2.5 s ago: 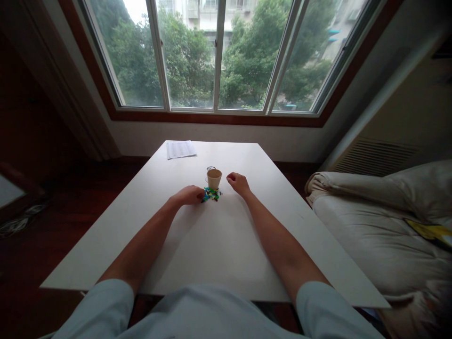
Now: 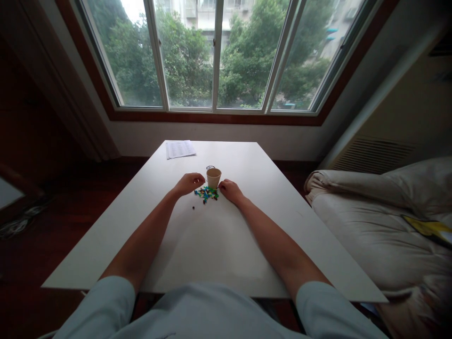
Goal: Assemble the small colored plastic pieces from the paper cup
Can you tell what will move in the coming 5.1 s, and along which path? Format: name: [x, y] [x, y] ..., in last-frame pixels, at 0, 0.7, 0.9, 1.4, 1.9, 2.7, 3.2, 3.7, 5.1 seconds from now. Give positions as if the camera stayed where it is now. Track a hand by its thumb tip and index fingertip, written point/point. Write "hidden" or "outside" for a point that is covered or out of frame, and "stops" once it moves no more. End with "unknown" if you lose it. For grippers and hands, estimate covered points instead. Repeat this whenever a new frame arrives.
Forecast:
left hand: [202, 183]/[204, 183] [207, 170]/[209, 170] [202, 177]/[204, 178] [191, 204]/[198, 195] [193, 203]/[198, 195] [194, 201]/[192, 198] [200, 193]/[199, 192] [198, 195]/[200, 195] [202, 178]/[204, 176]
right hand: [222, 188]/[219, 189] [223, 186]/[221, 189] [222, 187]/[220, 189] [227, 186]/[225, 186] [223, 187]/[223, 187] [228, 180]/[227, 179] [222, 171]/[220, 167] [222, 185]/[221, 186] [221, 196]/[217, 197]

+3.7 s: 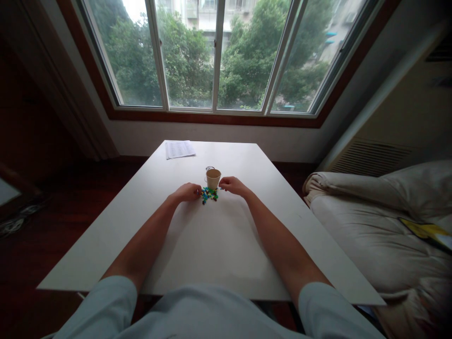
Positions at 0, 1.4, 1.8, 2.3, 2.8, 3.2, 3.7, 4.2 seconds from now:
left hand: [198, 196]/[200, 195] [202, 178]/[204, 177] [204, 175]/[207, 174] [209, 177]/[211, 171] [205, 176]/[208, 172] [197, 187]/[199, 186] [193, 192]/[199, 191] [193, 194]/[197, 193]
right hand: [222, 186]/[221, 187] [221, 197]/[217, 198] [222, 191]/[220, 190] [222, 187]/[222, 186] [223, 188]/[222, 184] [228, 183]/[227, 182] [229, 182]/[229, 180] [232, 178]/[230, 177]

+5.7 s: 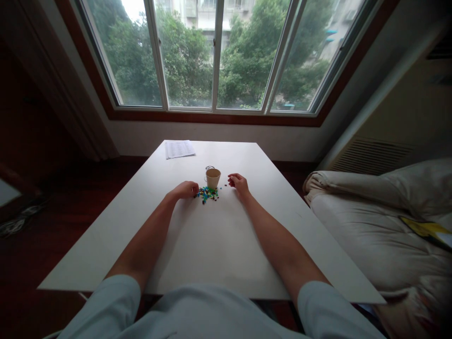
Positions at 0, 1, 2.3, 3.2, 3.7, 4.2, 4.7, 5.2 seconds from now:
small green plastic piece: hidden hidden hidden [265, 263] [266, 266] [241, 225] [224, 196] hidden
left hand: [194, 194]/[198, 194] [197, 192]/[198, 193] [211, 172]/[210, 171] [231, 213]/[227, 214] [273, 271]/[253, 250] [236, 220]/[230, 218] [227, 204]/[226, 205] [215, 178]/[216, 177]
right hand: [231, 177]/[230, 177] [228, 181]/[226, 181] [223, 188]/[217, 188] [228, 183]/[224, 182] [237, 176]/[236, 176] [232, 180]/[230, 179] [227, 186]/[223, 186] [225, 186]/[222, 186]

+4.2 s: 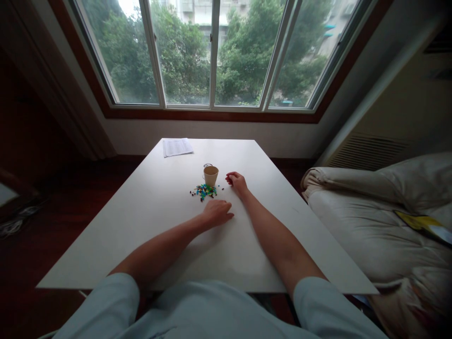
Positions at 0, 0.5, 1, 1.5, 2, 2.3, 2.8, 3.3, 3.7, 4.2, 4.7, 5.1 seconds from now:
small green plastic piece: [238, 221] [221, 193] hidden hidden hidden hidden hidden hidden hidden hidden hidden hidden
left hand: [233, 217]/[228, 215] [224, 201]/[223, 202] [212, 175]/[213, 175] [209, 165]/[207, 167] [195, 175]/[197, 176] [198, 183]/[202, 183] [199, 188]/[203, 184] [192, 187]/[192, 187] [189, 186]/[189, 186] [184, 196]/[184, 195] [196, 192]/[195, 193] [200, 192]/[201, 193]
right hand: [229, 177]/[227, 176] [224, 183]/[221, 184] [223, 184]/[220, 184] [223, 182]/[220, 183] [220, 184]/[218, 186] [218, 187]/[215, 187] [218, 188]/[213, 187] [220, 189]/[216, 188] [219, 193]/[214, 194] [216, 195]/[213, 194] [215, 193]/[213, 193] [218, 192]/[214, 190]

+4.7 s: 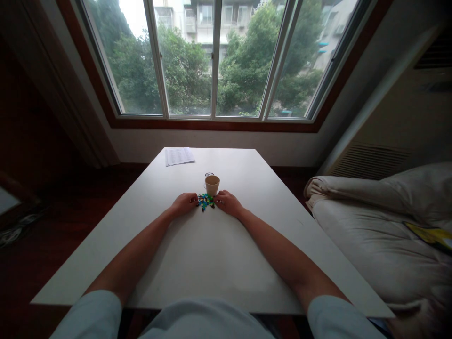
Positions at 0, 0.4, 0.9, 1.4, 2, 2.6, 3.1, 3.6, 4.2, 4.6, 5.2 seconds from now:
left hand: [198, 202]/[196, 203] [202, 202]/[203, 203] [203, 206]/[206, 206] [202, 205]/[208, 206] [201, 203]/[204, 204] [200, 204]/[204, 205] [197, 203]/[203, 203] [199, 206]/[203, 205] stops
right hand: [217, 203]/[215, 203] [220, 202]/[216, 200] [219, 200]/[217, 200] [221, 195]/[218, 196] [220, 191]/[215, 183] [216, 198]/[212, 198] [210, 209]/[206, 209] [211, 208]/[208, 208] [212, 206]/[209, 206] [215, 197]/[212, 199] [217, 192]/[215, 180]

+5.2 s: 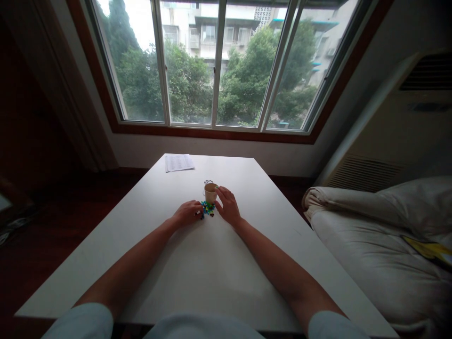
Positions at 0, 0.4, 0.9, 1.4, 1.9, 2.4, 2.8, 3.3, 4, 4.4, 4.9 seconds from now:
left hand: [200, 214]/[202, 215] [200, 214]/[202, 216] [200, 214]/[204, 214] [201, 214]/[205, 215] [202, 200]/[203, 201] [207, 181]/[207, 181] [209, 185]/[209, 184] [199, 189]/[201, 188] [204, 204]/[201, 206] [203, 207]/[202, 206] [199, 207]/[204, 206]
right hand: [216, 201]/[214, 189] [222, 197]/[220, 187] [227, 196]/[224, 189] [226, 196]/[222, 192] [223, 198]/[218, 195] [222, 200]/[218, 197] [221, 201]/[217, 198] [214, 210]/[213, 210] [215, 211]/[211, 210] [212, 213]/[209, 212] [212, 213]/[209, 212]

